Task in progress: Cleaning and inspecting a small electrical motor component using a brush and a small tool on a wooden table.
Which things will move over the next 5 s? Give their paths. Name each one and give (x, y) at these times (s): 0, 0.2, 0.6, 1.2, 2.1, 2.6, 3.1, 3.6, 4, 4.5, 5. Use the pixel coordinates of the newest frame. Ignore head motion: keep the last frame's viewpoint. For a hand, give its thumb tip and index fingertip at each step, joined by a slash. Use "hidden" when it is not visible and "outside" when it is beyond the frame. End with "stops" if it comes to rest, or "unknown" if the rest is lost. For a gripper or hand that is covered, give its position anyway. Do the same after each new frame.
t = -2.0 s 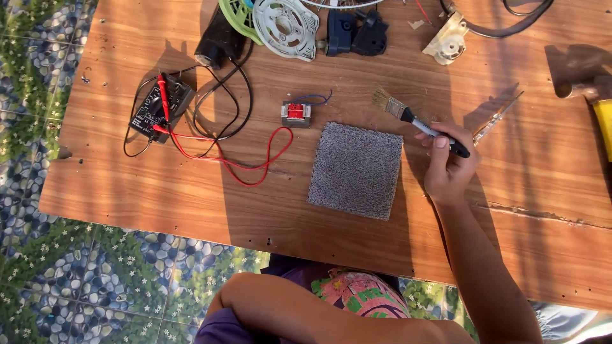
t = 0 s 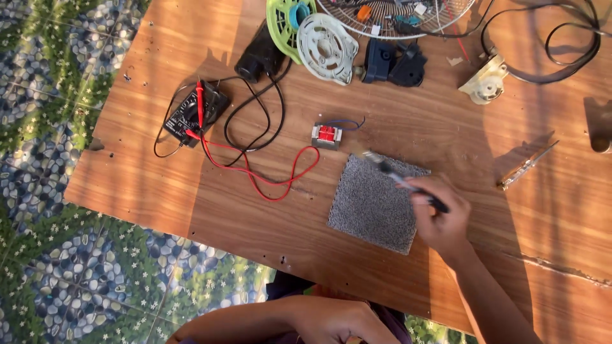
paintbrush with black and silver handle: (402, 181) (372, 152) (388, 125) (399, 115) (408, 119) (402, 114) (378, 113) (365, 107) (354, 108) (359, 100) (349, 119)
small transformer with red coil and blue wires: (327, 135) (327, 135) (327, 135) (327, 135) (336, 119) stops
left hand: outside (356, 343)/outside (324, 161)/(324, 107) (327, 133)/(324, 100) (327, 137)/(325, 108) (329, 137)/(327, 107) (325, 131)/(324, 106) (325, 133)/(320, 102) (326, 134)/(315, 108) (326, 137)/(304, 110) (323, 137)/(300, 109)
right hand: (419, 191)/(412, 178) (388, 154)/(382, 148) (403, 111)/(393, 117) (416, 106)/(410, 111) (419, 114)/(413, 113) (409, 104)/(405, 107) (400, 101)/(398, 103) (390, 101)/(385, 102) (373, 109)/(368, 105) (369, 108)/(362, 102) (365, 118)/(359, 114)

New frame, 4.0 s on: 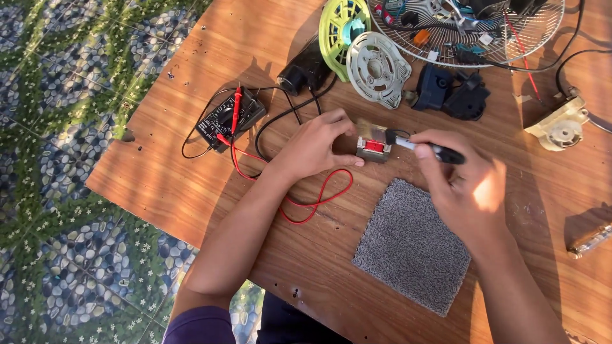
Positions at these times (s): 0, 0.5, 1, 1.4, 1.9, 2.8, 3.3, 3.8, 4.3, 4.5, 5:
paintbrush with black and silver handle: (404, 142) (412, 134) (398, 154) (403, 153) (423, 159) (437, 143) (438, 139) (429, 145) (430, 145) (426, 149) (426, 150)
left hand: (364, 166)/(355, 136) (363, 169)/(342, 136) (359, 168)/(339, 135) (355, 164)/(353, 127) (362, 163)/(367, 129) (361, 162)/(369, 130) (362, 162)/(370, 130) (362, 161)/(358, 134) (361, 160)/(358, 137) (363, 161)/(357, 134) (361, 159)/(355, 140)
right hand: (429, 147)/(423, 141) (423, 145)/(415, 136) (419, 156)/(411, 150) (417, 158)/(411, 153) (448, 147)/(441, 153) (459, 134)/(452, 139) (460, 133)/(451, 137) (446, 140)/(441, 140) (445, 143)/(439, 143) (445, 146)/(437, 143) (440, 152)/(433, 150)

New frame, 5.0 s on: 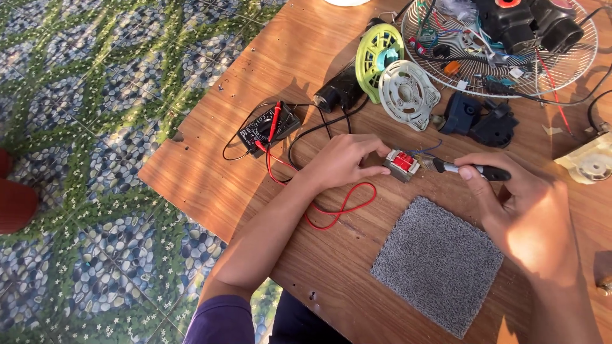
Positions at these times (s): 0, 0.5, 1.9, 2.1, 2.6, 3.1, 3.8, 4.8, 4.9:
paintbrush with black and silver handle: (453, 168) (460, 165) (450, 164) (457, 153) (446, 159) (451, 158) (446, 157) (448, 158) (476, 141)
left hand: (389, 174)/(385, 157) (415, 191)/(403, 115) (408, 179)/(405, 113) (417, 177)/(402, 108) (410, 181)/(392, 108) (409, 181)/(392, 108) (406, 192)/(380, 159) (407, 193)/(388, 160) (407, 193)/(387, 160)
right hand: (468, 171)/(461, 169) (476, 167)/(470, 165) (465, 168)/(459, 164) (466, 164)/(459, 156) (458, 161)/(450, 155) (450, 171)/(444, 158) (445, 177)/(440, 161) (467, 158)/(471, 149) (468, 160)/(473, 150)

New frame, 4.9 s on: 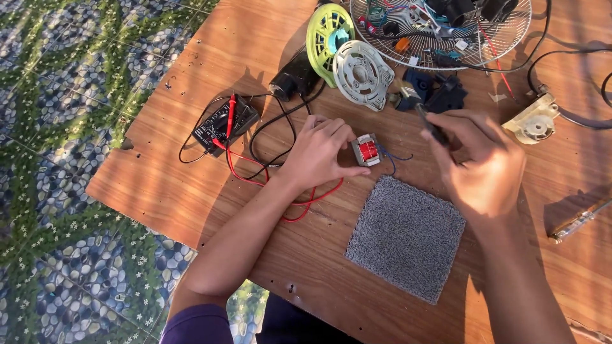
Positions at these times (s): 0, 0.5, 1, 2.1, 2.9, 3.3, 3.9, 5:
paintbrush with black and silver handle: (425, 116) (425, 114) (430, 113) (393, 146) (392, 148) (435, 110) (413, 130) (424, 130)
left hand: (369, 174)/(347, 144) (369, 173)/(346, 144) (370, 172)/(345, 144) (370, 173)/(346, 144) (366, 171)/(348, 143) (369, 169)/(350, 143) (370, 173)/(347, 145) (365, 162)/(345, 124)
right hand: (420, 135)/(423, 125) (423, 139)/(433, 133) (427, 137)/(437, 127) (404, 156)/(407, 143) (397, 158)/(395, 147) (431, 129)/(437, 123) (416, 142)/(420, 137) (433, 142)/(436, 141)

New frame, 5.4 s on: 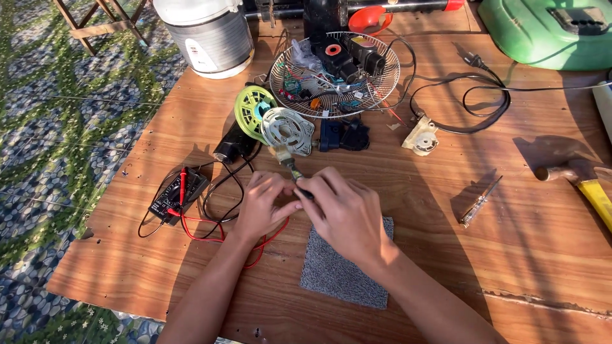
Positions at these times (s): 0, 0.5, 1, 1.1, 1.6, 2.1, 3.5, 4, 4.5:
paintbrush with black and silver handle: (295, 172) (266, 171) (253, 187) (254, 180) (257, 159) (253, 169) (269, 179) (288, 182) (289, 182)
small transformer with red coil and blue wires: (300, 186) (299, 185) (297, 183) (297, 183) (295, 186) (297, 185) hidden (278, 190) (278, 190)
left hand: (303, 205)/(293, 189) (274, 210)/(280, 159) (276, 201)/(287, 188) (272, 198)/(282, 188) (273, 188)/(276, 192) (284, 184)/(282, 193) (287, 203)/(290, 205) (300, 214)/(296, 212) (299, 215)/(298, 208)
right hand: (304, 190)/(301, 191) (291, 204)/(293, 201) (288, 210)/(287, 206) (288, 213)/(287, 209) (299, 197)/(308, 207) (305, 198)/(311, 208) (303, 208)/(305, 206) (324, 221)/(330, 212) (322, 226)/(329, 218)

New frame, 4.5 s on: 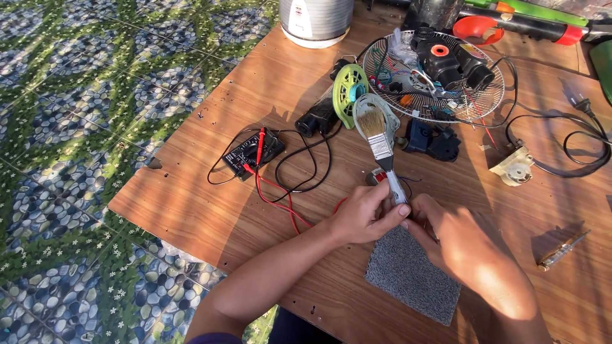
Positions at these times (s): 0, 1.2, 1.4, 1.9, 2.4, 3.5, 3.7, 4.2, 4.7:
paintbrush with black and silver handle: (390, 173) (384, 175) (386, 175) (383, 173) (399, 148) (435, 169) (433, 166) (439, 160) (448, 160)
left hand: (406, 210)/(399, 202) (404, 214)/(396, 208) (405, 213)/(395, 209) (404, 210)/(393, 207) (377, 196)/(386, 195) (389, 202)/(369, 178) stops
right hand: (407, 226)/(418, 220) (408, 224)/(418, 217) (404, 226)/(418, 220) (400, 222)/(415, 224) (450, 182)/(449, 181) (447, 165)/(445, 164) (442, 166)/(438, 163) (449, 164)/(446, 162) (459, 161)/(457, 153)

